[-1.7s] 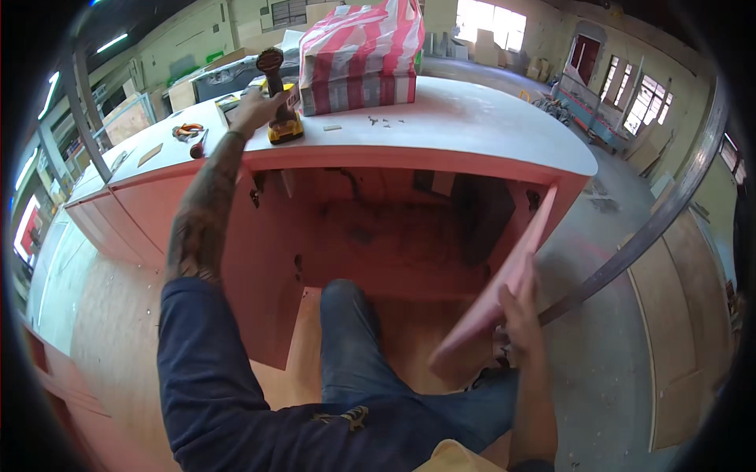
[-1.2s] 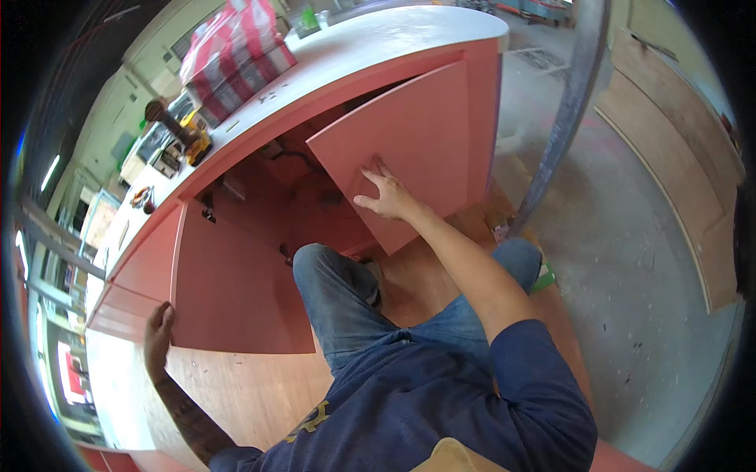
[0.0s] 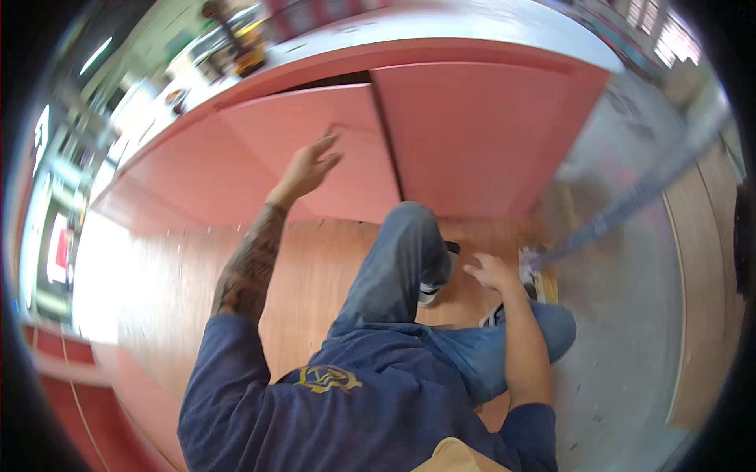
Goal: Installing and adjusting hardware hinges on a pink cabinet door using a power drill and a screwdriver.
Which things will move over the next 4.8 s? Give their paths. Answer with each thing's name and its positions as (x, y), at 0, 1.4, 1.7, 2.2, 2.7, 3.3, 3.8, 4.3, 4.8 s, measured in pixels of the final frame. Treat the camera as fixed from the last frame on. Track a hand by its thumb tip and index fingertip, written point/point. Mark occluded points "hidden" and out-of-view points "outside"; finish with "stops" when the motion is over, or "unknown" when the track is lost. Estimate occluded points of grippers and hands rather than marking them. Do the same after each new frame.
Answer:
left hand: (342, 156)/(340, 134) (332, 336)/(332, 336) (335, 337)/(333, 336) (340, 331)/(337, 333) (343, 332)/(339, 333) (354, 338)/(349, 341) (356, 346)/(350, 349) (349, 342)/(346, 343) (352, 337)/(349, 338)
right hand: (468, 270)/(478, 257) (468, 288)/(480, 276) (469, 290)/(482, 279) (473, 288)/(483, 274) (471, 289)/(482, 277) (492, 290)/(502, 282) stops

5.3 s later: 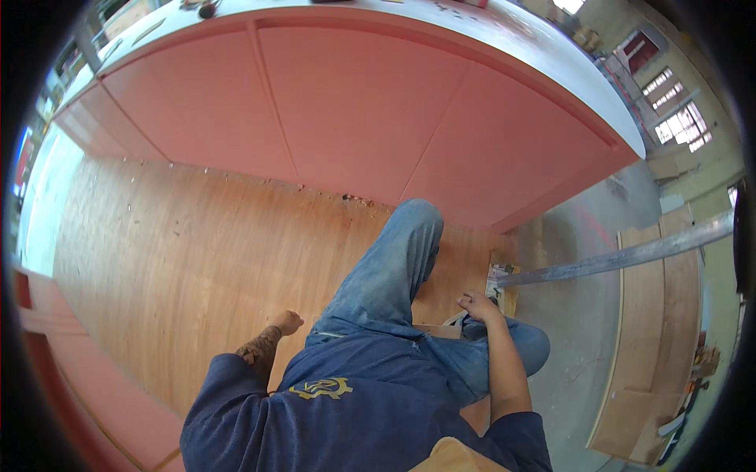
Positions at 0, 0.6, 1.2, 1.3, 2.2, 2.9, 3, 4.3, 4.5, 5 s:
yellow and black cordless drill: outside outside outside outside outside outside outside (365, 115) (358, 125) (358, 110)
pink cabinet door: (360, 113) (360, 113) (356, 110) (355, 110) (363, 124) (260, 162) (255, 160) (225, 164) (234, 157) (232, 161)
left hand: (299, 325)/(298, 323) (385, 102)/(394, 90) (408, 74)/(422, 42) (404, 74)/(419, 41) (424, 89)/(427, 54) (254, 206)/(238, 155) (241, 205)/(225, 158) (157, 199)/(164, 171) (157, 206)/(162, 179) (142, 223)/(147, 201)
right hand: (457, 300)/(465, 294) (456, 289)/(466, 281) (451, 278)/(459, 274) (451, 277)/(458, 274) (463, 291)/(472, 281) (462, 108)/(461, 91) (440, 67)/(445, 46) (350, 105)/(352, 91) (342, 116)/(346, 108) (347, 93)/(350, 86)

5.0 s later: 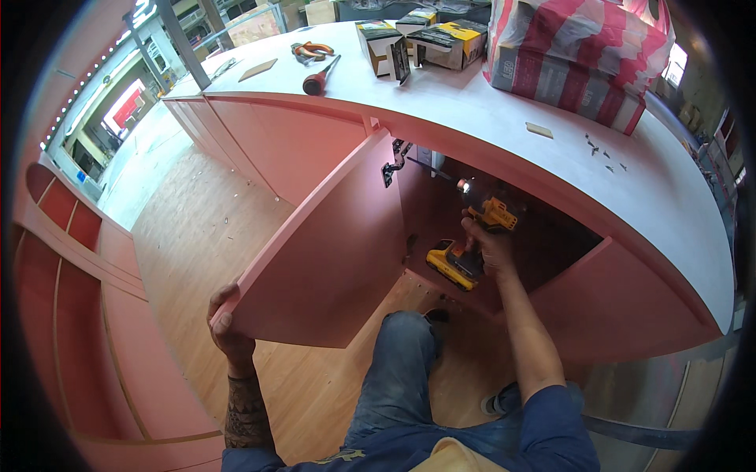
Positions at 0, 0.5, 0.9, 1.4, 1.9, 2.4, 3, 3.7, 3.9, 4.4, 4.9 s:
yellow and black cordless drill: (475, 236) (471, 230) (473, 230) (474, 228) (473, 228) (503, 291) (575, 411) (565, 402) (559, 401) (528, 392) (500, 393)
pink cabinet door: (331, 257) (329, 256) (326, 256) (328, 255) (327, 254) (342, 263) (447, 325) (480, 259) stops
left hand: (224, 316)/(233, 285) (221, 317)/(228, 287) (220, 316)/(227, 287) (222, 317)/(228, 287) (221, 318)/(227, 288) (232, 319)/(242, 288) (450, 360)/(444, 304) (527, 261)/(545, 218) (526, 261)/(544, 220) (432, 301)/(433, 288) (416, 296)/(410, 290)
right hand: (467, 220)/(471, 209) (466, 212)/(465, 209) (469, 212)/(469, 209) (466, 213)/(466, 213) (467, 211)/(467, 212) (488, 288)/(492, 279) (585, 395)/(592, 387) (567, 393)/(571, 388) (558, 391)/(560, 390) (518, 389)/(525, 381) (487, 400)/(497, 390)

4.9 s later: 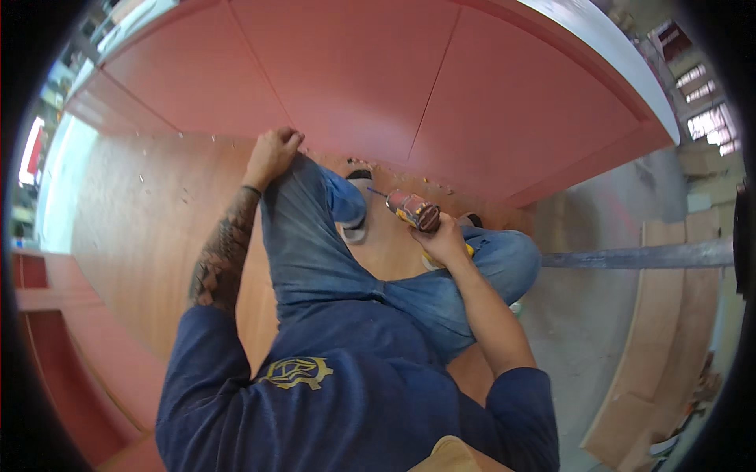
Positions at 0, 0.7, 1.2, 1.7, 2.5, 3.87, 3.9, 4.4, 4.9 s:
yellow and black cordless drill: (425, 222) (417, 232) (406, 252) (409, 263) (393, 256) (370, 239) (370, 238) (393, 249) (398, 255)
left hand: (300, 134)/(297, 135) (293, 136)/(290, 138) (289, 139)/(287, 142) (283, 143)/(281, 145) (269, 139)/(271, 143) (286, 125)/(286, 131) (285, 125)/(285, 130) (306, 126)/(302, 130) (305, 127)/(301, 130)
right hand: (412, 230)/(421, 219) (410, 244)/(416, 233) (406, 262)/(404, 251) (413, 276)/(408, 263) (396, 269)/(392, 260) (375, 263)/(370, 249) (373, 262)/(368, 249) (391, 267)/(386, 257) (401, 270)/(393, 262)

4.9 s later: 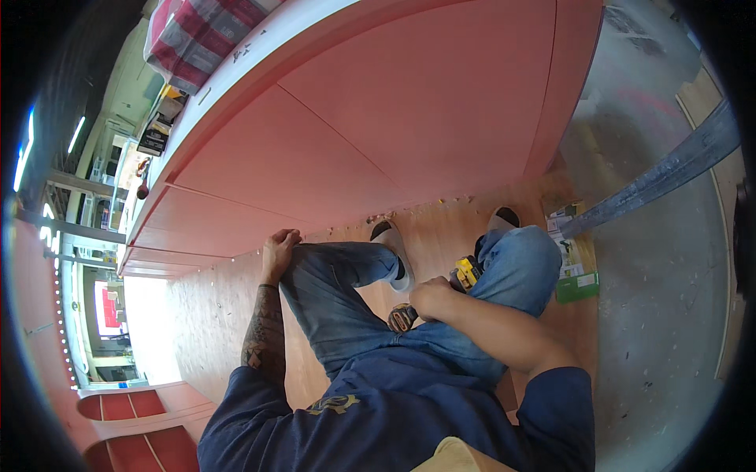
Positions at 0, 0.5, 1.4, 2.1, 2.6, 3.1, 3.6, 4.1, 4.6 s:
yellow and black cordless drill: (428, 300) (421, 299) (430, 264) (377, 288) (196, 328) (309, 326) (337, 313) (334, 316) (317, 281)
pink cabinet door: (437, 100) (437, 100) (437, 100) (437, 100) (436, 113) (480, 118) (517, 182) (594, 178) (616, 178)
left hand: (295, 232)/(297, 233) (288, 235)/(291, 237) (323, 237)/(326, 232) (355, 285)/(365, 279) (201, 351)/(209, 316) (311, 315)/(314, 316) (340, 312)/(340, 312) (314, 303)/(305, 303) (161, 168)/(147, 169)
right hand: (434, 313)/(427, 307) (422, 316)/(415, 309) (419, 272)/(420, 262) (392, 300)/(375, 267) (295, 122)/(275, 83) (318, 117)/(308, 77) (443, 229)/(442, 226) (624, 271)/(655, 269) (623, 275)/(634, 269)

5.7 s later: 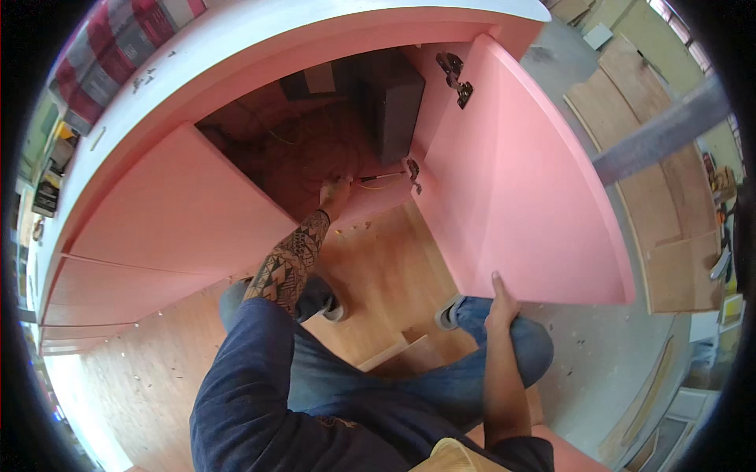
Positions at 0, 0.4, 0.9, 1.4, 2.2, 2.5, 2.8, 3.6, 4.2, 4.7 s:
pink cabinet door: (522, 195) (527, 196) (531, 198) (536, 199) (539, 199) (533, 196) (532, 196) (540, 198) stops

